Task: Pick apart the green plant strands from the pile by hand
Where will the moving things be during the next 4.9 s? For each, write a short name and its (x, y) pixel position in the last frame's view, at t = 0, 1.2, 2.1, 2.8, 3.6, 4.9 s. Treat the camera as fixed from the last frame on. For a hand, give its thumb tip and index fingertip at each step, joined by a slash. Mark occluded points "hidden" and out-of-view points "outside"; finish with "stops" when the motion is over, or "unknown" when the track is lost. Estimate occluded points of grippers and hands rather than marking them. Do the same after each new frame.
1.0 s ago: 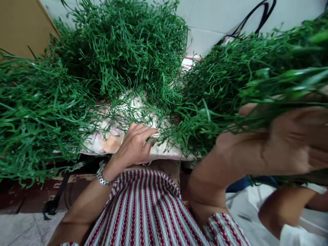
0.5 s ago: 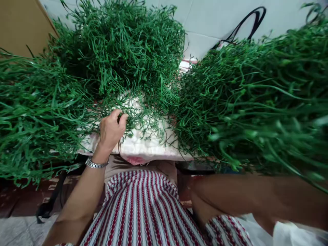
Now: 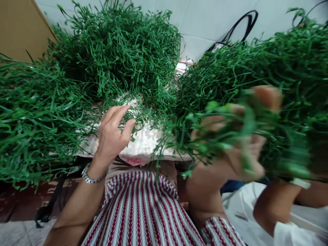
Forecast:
tangled green plant sprig: (225, 133) (138, 151) (130, 163) (135, 167) (113, 165) (129, 179)
left hand: (134, 120)/(133, 108) (133, 154)/(137, 148) (131, 152)/(131, 151) (137, 157)/(138, 160) (122, 161)/(124, 167) (136, 145)/(135, 150)
right hand: (224, 130)/(223, 93) (148, 153)/(141, 146) (142, 160)/(136, 147) (139, 158)/(141, 157) (156, 170)/(159, 176) (133, 162)/(139, 168)

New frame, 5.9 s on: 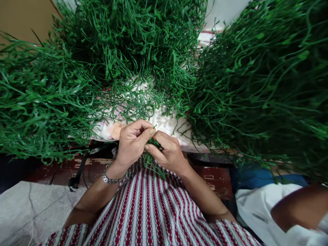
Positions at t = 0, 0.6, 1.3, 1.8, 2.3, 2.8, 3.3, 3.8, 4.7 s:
tangled green plant sprig: (152, 159) (151, 149) (146, 158) (144, 170) (127, 170) (143, 161) (150, 161) (142, 152) (154, 144)
small bunch of green stem pieces: hidden hidden hidden hidden (186, 169) (168, 147) (163, 147) (190, 151) (166, 152)
left hand: (156, 129)/(153, 132) (153, 138)/(153, 138) (155, 144)/(148, 151) (149, 150)/(144, 160) (129, 145)/(125, 153) (152, 138)/(147, 148) (158, 139)/(152, 150) (149, 128)/(147, 138) (149, 146)/(149, 143)
right hand: (145, 145)/(151, 147) (146, 147)/(152, 143) (151, 151)/(160, 151) (153, 164)/(163, 169) (179, 168)/(186, 177) (160, 150)/(163, 155) (154, 149)/(161, 154) (179, 149)/(173, 150) (153, 151)/(156, 152)

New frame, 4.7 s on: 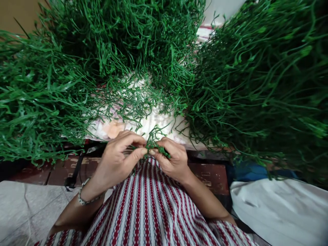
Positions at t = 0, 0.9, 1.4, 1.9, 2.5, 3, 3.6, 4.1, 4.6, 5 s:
tangled green plant sprig: (151, 143) (144, 150) (146, 151) (145, 151) (151, 153) (146, 165) (149, 202) (135, 190) (147, 153) (149, 191)
small bunch of green stem pieces: (164, 151) (160, 152) (160, 152) (159, 152) (163, 147) (161, 158) (164, 193) (196, 180) (159, 151) (161, 185)
left hand: (145, 145)/(146, 142) (142, 147)/(142, 146) (142, 149)/(145, 151) (146, 148)/(147, 152) (147, 147)/(149, 150) (145, 156)/(144, 163) (129, 190)/(131, 200) (133, 168)/(131, 181) (142, 151)/(139, 158) (130, 180)/(127, 192)
right hand: (150, 150)/(153, 151) (148, 152)/(146, 147) (152, 151)/(146, 147) (151, 152)/(147, 148) (150, 150)/(153, 152) (152, 164)/(156, 165) (160, 201)/(171, 201) (174, 182)/(183, 187) (147, 159)/(148, 154) (162, 192)/(168, 196)

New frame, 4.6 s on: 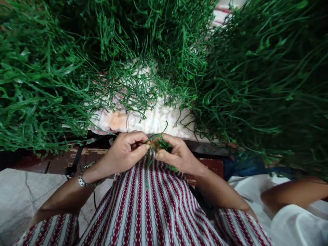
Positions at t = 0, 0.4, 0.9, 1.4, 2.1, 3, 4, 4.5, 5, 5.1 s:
tangled green plant sprig: (152, 147) (154, 185) (143, 144) (136, 144) (137, 148) (137, 140) (156, 141) (158, 147) (155, 135) (158, 136)
small bunch of green stem pieces: (166, 145) (166, 179) (171, 131) (154, 136) (153, 137) (186, 136) hidden hidden hidden hidden
left hand: (146, 144)/(144, 151) (133, 173)/(131, 186) (148, 134)/(146, 137) (148, 120)/(145, 124) (139, 107)/(136, 114) (120, 95)/(119, 106) (155, 123)/(154, 126) (162, 126)/(160, 127) (152, 109)/(150, 112) (156, 106)/(154, 109)
right hand: (153, 152)/(153, 148) (167, 186)/(173, 190) (158, 133)/(154, 130) (144, 140)/(152, 143) (144, 134)/(147, 142) (173, 137)/(173, 146) unknown

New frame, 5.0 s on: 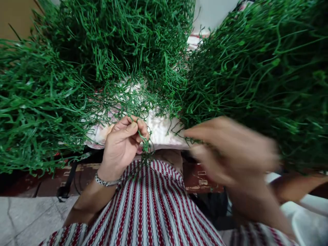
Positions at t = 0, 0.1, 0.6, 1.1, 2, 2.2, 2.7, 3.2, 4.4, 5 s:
tangled green plant sprig: (145, 145) (148, 145) (159, 138) (145, 140) (139, 157) (135, 172) (116, 163) (128, 161) (118, 182) (112, 173)
small bunch of green stem pieces: hidden hidden hidden hidden hidden hidden (159, 139) (145, 147) (143, 166) (158, 175)
left hand: (141, 123)/(140, 126) (144, 121)/(143, 123) (145, 137)/(150, 131) (141, 140)/(144, 138) (136, 145)/(140, 149) (132, 156)/(136, 163) (130, 145)/(130, 149) (141, 142)/(141, 143) (142, 162)/(130, 171) (126, 147)/(125, 159)
right hand: (187, 144)/(180, 133) (156, 155)/(154, 146) (163, 140)/(159, 141) (147, 142)/(144, 141) (147, 143)/(145, 143) (146, 155)/(146, 157) (157, 138)/(153, 143) (133, 150)/(137, 151) (142, 172)/(153, 172) (157, 169)/(158, 176)

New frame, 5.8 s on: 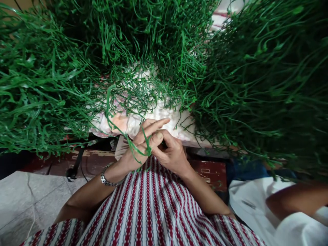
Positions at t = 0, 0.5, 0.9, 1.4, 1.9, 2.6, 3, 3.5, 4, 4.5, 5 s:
tangled green plant sprig: (139, 148) (168, 158) (148, 147) (142, 156) (142, 162) (139, 156) (139, 161) (136, 148) (141, 144) (151, 148) (146, 149)
small bunch of green stem pieces: hidden hidden hidden (161, 148) (159, 150) (155, 145) (159, 153) (176, 139) (156, 147) (164, 142) (159, 141)
left hand: (163, 133)/(170, 119) (160, 144)/(160, 140) (153, 142)/(151, 141) (149, 144)/(146, 146) (154, 145)/(151, 148) (146, 133)/(140, 139) (148, 141)/(144, 146) (141, 127)/(136, 131) (154, 131)/(152, 131) (151, 148)/(148, 148) (149, 144)/(145, 145)
right hand: (151, 143)/(152, 139) (158, 143)/(164, 145) (155, 144)/(154, 136) (151, 151)/(152, 153) (147, 159)/(150, 158) (146, 149)/(146, 153) (151, 158)/(156, 162) (170, 139)/(167, 142) (145, 151)/(148, 148) (152, 147)/(154, 146) (149, 147)/(149, 144)

